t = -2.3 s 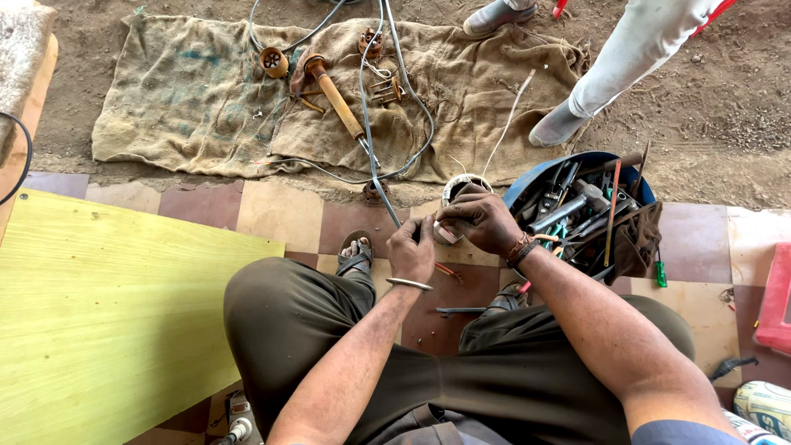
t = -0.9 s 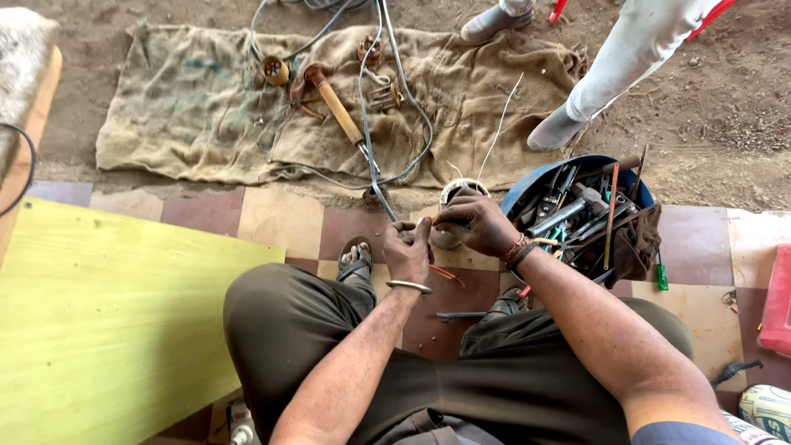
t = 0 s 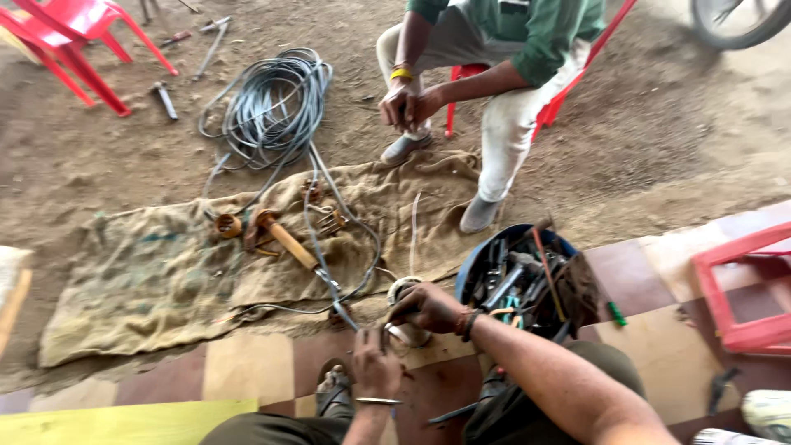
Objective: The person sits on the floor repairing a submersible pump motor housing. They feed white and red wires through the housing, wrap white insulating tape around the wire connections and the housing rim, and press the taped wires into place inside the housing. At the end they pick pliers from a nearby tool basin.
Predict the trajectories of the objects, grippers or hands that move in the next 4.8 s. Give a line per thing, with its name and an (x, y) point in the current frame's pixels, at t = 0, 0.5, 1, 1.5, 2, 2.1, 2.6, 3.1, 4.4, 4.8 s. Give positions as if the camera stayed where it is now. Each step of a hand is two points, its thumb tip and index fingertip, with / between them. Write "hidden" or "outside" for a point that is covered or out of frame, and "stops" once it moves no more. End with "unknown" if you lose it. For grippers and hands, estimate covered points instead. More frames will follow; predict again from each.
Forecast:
white insulating tape roll: (395, 333) (396, 335) (374, 329) (392, 334) (393, 328) (382, 326) (386, 328) (403, 339) (372, 334) (382, 334)
left hand: (386, 332)/(384, 321) (402, 341)/(400, 332) (381, 320)/(387, 339) (382, 326)/(381, 327) (401, 338)/(397, 338) (392, 332)/(391, 332) (383, 320)/(392, 333) (385, 340)/(393, 345) (383, 326)/(381, 336) (385, 326)/(388, 342)

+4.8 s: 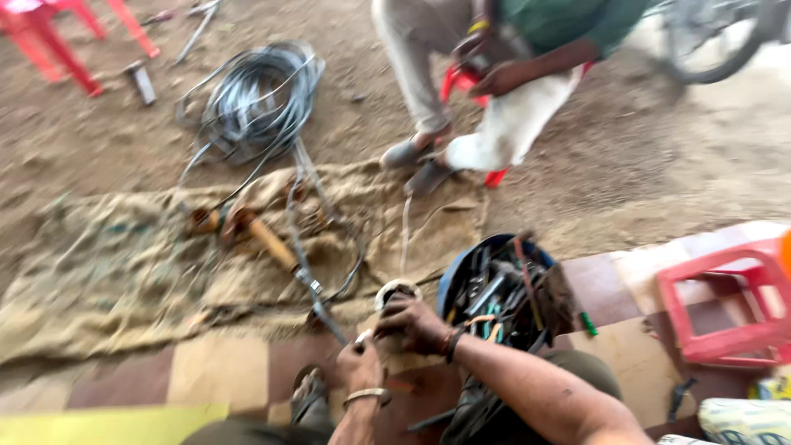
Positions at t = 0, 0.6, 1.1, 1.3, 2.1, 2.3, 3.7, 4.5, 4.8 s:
white insulating tape roll: (363, 339) (367, 345) (377, 336) (385, 337) (359, 333) (359, 332) (371, 347) (365, 339) (355, 342)
left hand: (367, 331)/(369, 347) (370, 333)/(368, 339) (372, 334)/(380, 335) (380, 343)/(378, 340) (375, 338)/(371, 342) (372, 333)/(372, 343) (374, 350)/(379, 342) (367, 331)/(376, 352) (364, 333)/(360, 339)

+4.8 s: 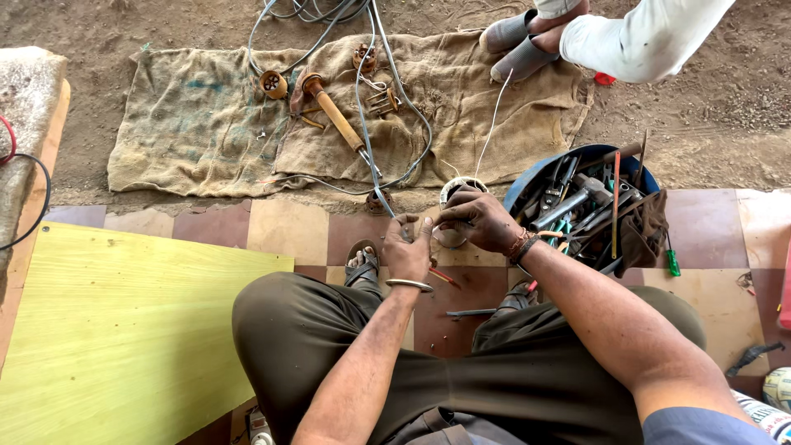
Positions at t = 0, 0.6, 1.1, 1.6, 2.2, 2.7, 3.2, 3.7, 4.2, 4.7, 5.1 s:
white insulating tape roll: (417, 227) (442, 239) (432, 241) (414, 224) (440, 239) (446, 234) (428, 236) (415, 225) (440, 240) (412, 219) (431, 242)
left hand: (427, 221)/(421, 226) (451, 247)/(432, 232) (446, 242)/(428, 227) (433, 228)/(398, 213) (428, 222)/(432, 226) (448, 238)/(433, 227) (446, 238)/(425, 219) (423, 216)/(418, 220) (457, 254)/(436, 244) (430, 221)/(407, 214) (428, 222)/(432, 232)

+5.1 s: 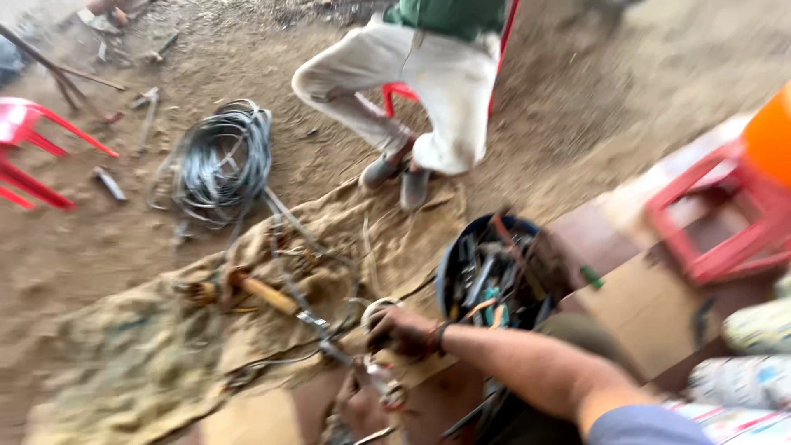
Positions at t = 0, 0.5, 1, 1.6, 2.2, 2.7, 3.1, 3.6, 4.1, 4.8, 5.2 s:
white insulating tape roll: (378, 375) (361, 367) (354, 370) (373, 368) (350, 363) (345, 371) (353, 378) (376, 375) (353, 370) (382, 373) (358, 365)
left hand: (366, 358)/(376, 365) (380, 361)/(354, 364) (359, 361)/(364, 368) (391, 368)/(378, 376) (348, 370)/(357, 365) (355, 361)/(363, 368) (360, 360)/(358, 369) (391, 372)/(379, 380) (360, 358)/(361, 384) (398, 375)/(375, 374) (371, 365)/(379, 376)

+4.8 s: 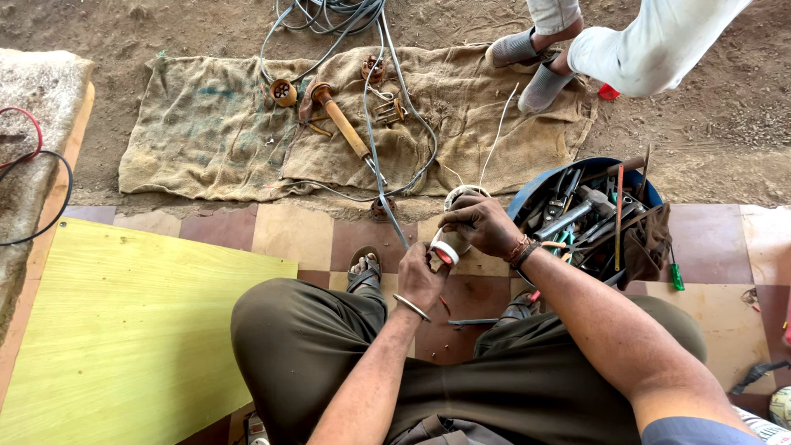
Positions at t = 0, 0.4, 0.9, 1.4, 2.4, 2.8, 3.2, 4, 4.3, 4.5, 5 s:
white insulating tape roll: (444, 252) (424, 233) (441, 241) (407, 236) (442, 253) (416, 239) (423, 246) (414, 238) (416, 235) (417, 237) (434, 254)
left hand: (458, 261)/(436, 249) (438, 240)/(438, 252) (437, 249)/(436, 244) (422, 228)/(424, 242) (461, 265)/(439, 249) (419, 236)/(429, 247) (428, 231)/(425, 242) (430, 232)/(436, 247) (430, 228)/(413, 236) (426, 230)/(415, 233) (427, 240)/(437, 244)

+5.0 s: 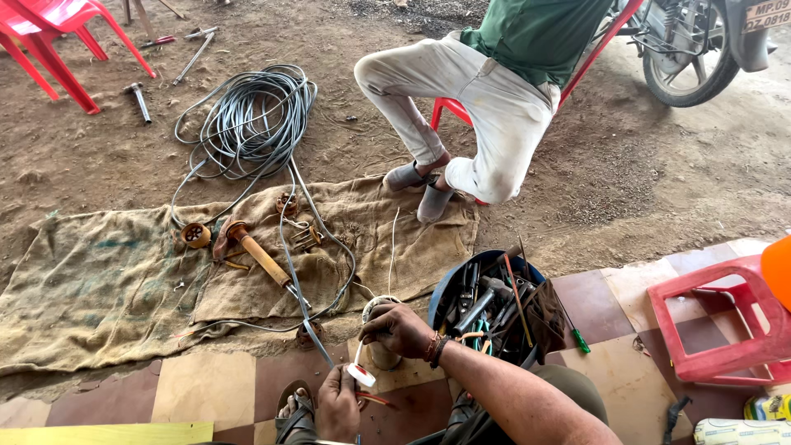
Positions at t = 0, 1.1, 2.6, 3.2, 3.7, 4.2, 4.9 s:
grey cable spliced to white and red wires: (358, 352) (360, 349) (359, 344) (359, 350) (359, 353) (367, 349) (377, 345)
left hand: (350, 362)/(361, 364) (351, 355)/(344, 353) (366, 369)/(363, 356) (350, 357)/(359, 372) (353, 367)/(352, 368) (361, 362)/(367, 364) (371, 354)/(376, 364)
right hand: (367, 340)/(362, 335) (368, 342)/(363, 337) (367, 336)/(362, 329) (370, 342)/(366, 334) (368, 343)/(361, 335) (378, 324)/(368, 321) (371, 364)/(377, 368)

